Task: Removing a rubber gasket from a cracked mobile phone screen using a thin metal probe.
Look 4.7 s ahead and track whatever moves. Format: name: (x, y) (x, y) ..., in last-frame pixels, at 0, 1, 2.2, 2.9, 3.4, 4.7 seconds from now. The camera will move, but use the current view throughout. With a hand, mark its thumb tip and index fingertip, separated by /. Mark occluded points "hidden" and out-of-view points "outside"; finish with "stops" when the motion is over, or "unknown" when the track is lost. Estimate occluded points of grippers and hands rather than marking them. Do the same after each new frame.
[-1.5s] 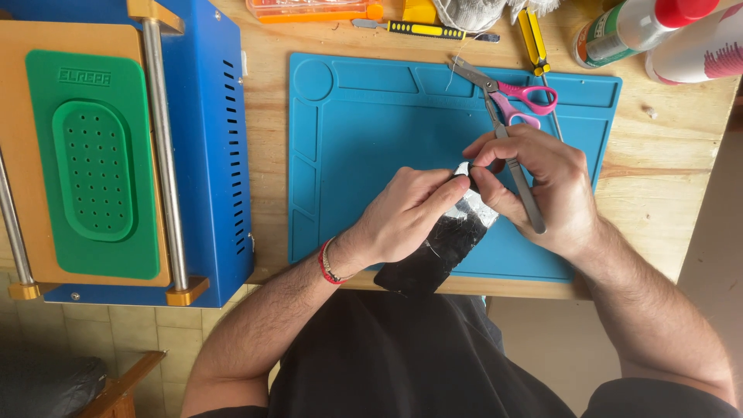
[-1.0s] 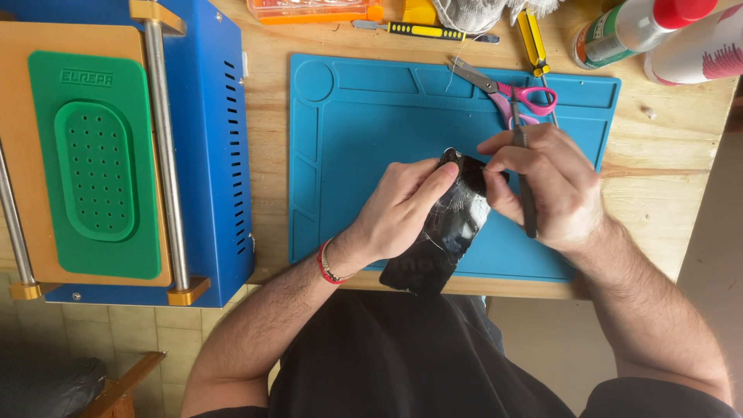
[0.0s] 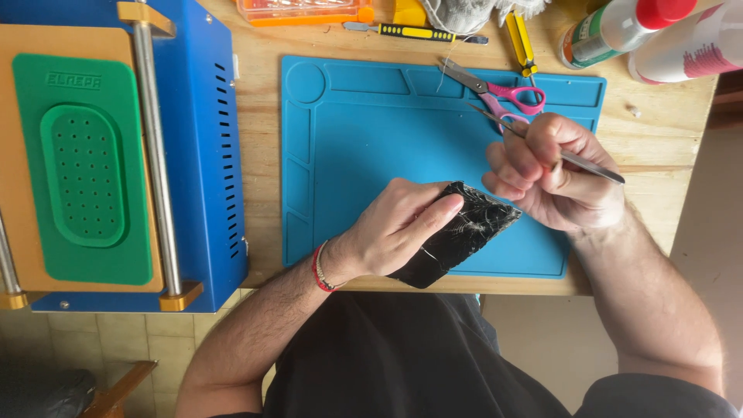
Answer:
cracked black phone screen: (455, 236) (450, 249) (442, 255) (446, 262) (444, 255) (450, 224)
thin metal scalpel probe: (548, 147) (469, 107) (519, 54) (616, 141) (504, 86) (517, 181)
pink-handled scissors: (491, 92) (491, 92) (481, 36) (476, 51) stops
long yellow-handled screwdriver: (532, 77) (532, 77) hidden (560, 88) (438, 53) (441, 44)
small black rubber gasket: hidden (431, 102) (380, 84) stops
left hand: (456, 199)/(423, 223) (464, 216)/(430, 234) (459, 215)/(423, 234) (458, 225)/(420, 242) (455, 217)/(420, 238) (443, 168)/(448, 157)
right hand: (542, 173)/(553, 170) (455, 97)/(449, 105) (487, 45)/(508, 57) (585, 133)/(594, 154) (494, 64)/(492, 61) (454, 192)/(454, 183)

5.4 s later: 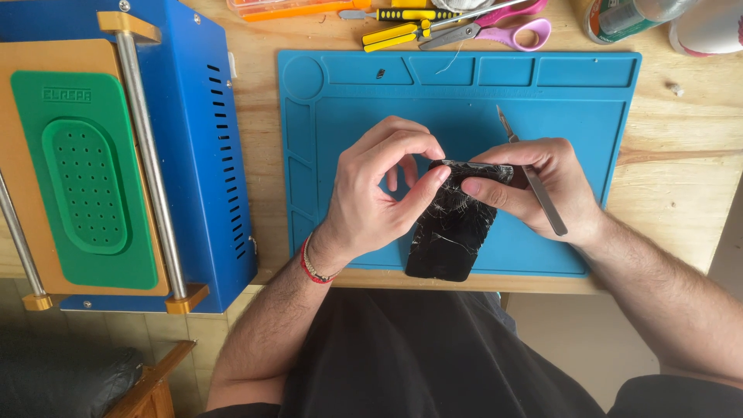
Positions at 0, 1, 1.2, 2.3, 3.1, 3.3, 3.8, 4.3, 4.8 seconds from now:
cracked black phone screen: (456, 221) (457, 222) (457, 215) (458, 235) (453, 240) (453, 239) (453, 228) (458, 219) (460, 221)
thin metal scalpel probe: (529, 172) (530, 173) (537, 168) (542, 163) (543, 161) (536, 163) (548, 148) (521, 167) (522, 171)
left hand: (444, 167)/(445, 158) (440, 169)/(443, 161) (445, 179)/(447, 181) (465, 191)/(450, 209) (465, 188)/(452, 206) (465, 189)/(448, 209) (461, 183)/(447, 201) (452, 161)/(449, 158) (452, 168)/(443, 166)
right hand: (459, 185)/(457, 174) (462, 185)/(460, 176) (474, 174)/(472, 163) (476, 173)/(471, 171) (496, 147)/(475, 174) (508, 144)/(474, 171) (494, 163)/(480, 144) (465, 193)/(462, 173) (466, 199)/(465, 179)

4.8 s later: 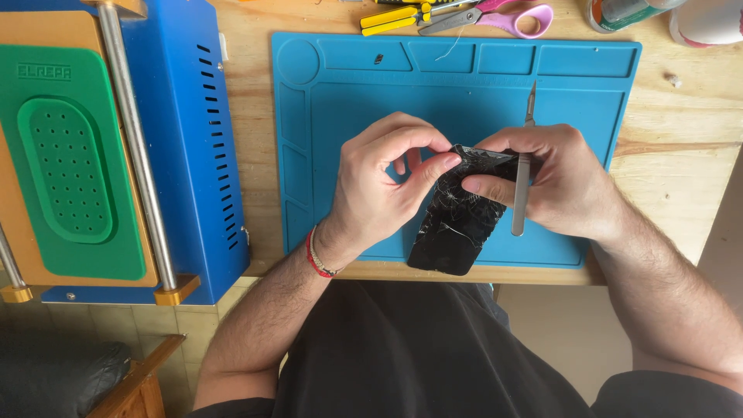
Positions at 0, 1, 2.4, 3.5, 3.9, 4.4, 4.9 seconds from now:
cracked black phone screen: (462, 210) (461, 212) (476, 197) (478, 191) (476, 186) (483, 184) (490, 179)
thin metal scalpel probe: (525, 159) (521, 156) (546, 146) (553, 143) (555, 140) (572, 136) (586, 128)
left hand: (456, 154)/(447, 152) (446, 137)/(447, 152) (357, 56)/(349, 73) (481, 139)/(475, 129) (469, 128)/(474, 131) (463, 150)/(470, 163) (460, 159)/(457, 182)
right hand: (468, 188)/(467, 167) (465, 181)/(467, 166) (484, 167)/(490, 151) (493, 158)/(493, 143) (496, 153)/(495, 141) (510, 143)/(508, 129) (522, 134)/(519, 120)

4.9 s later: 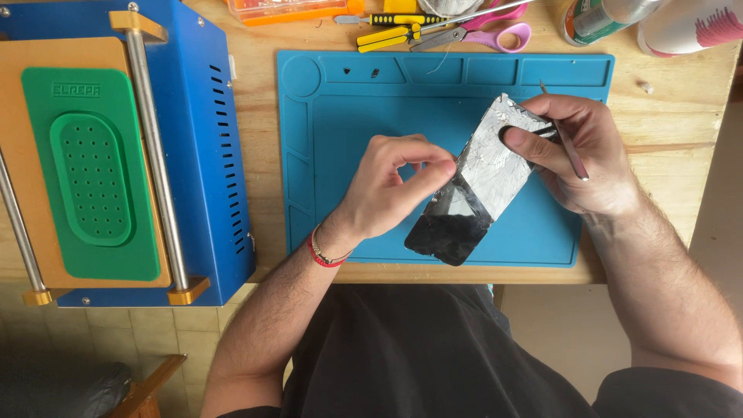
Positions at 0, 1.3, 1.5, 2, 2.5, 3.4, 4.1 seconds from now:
cracked black phone screen: (478, 181) (447, 168) (442, 158) (433, 136) (414, 109) (403, 100) (405, 99)
thin metal scalpel probe: (563, 132) (549, 145) (540, 148) (547, 143) (542, 137) (551, 137) (563, 129)
left hand: (448, 162)/(448, 185) (444, 142)/(401, 173) (440, 139)/(407, 172) (413, 120)/(390, 159) (444, 142)/(382, 187) (430, 133)/(377, 185) (434, 133)/(379, 182)
right hand: (506, 139)/(503, 127) (498, 155)/(489, 142) (480, 160)/(484, 143) (489, 146)/(484, 138) (480, 156)/(487, 133) (487, 153)/(493, 135) (488, 143)/(505, 129)

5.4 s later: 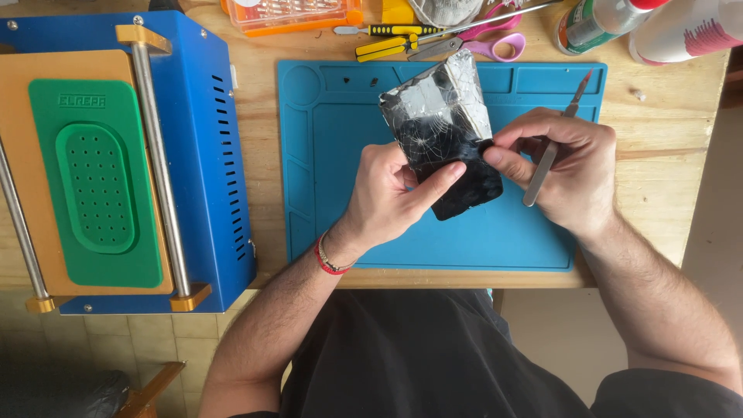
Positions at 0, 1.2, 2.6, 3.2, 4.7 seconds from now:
cracked black phone screen: (445, 135) (464, 159) (448, 170) (452, 172) (462, 153)
thin metal scalpel probe: (556, 139) (565, 137) (526, 148) (524, 147) (536, 125)
left hand: (461, 169)/(399, 191) (470, 189)/(422, 201) (422, 122)/(416, 105) (432, 109)/(431, 93) (437, 110)/(436, 93)
right hand: (485, 155)/(496, 143) (496, 144)/(508, 143) (476, 165)/(482, 160) (482, 162)/(498, 169) (476, 134)/(485, 130)

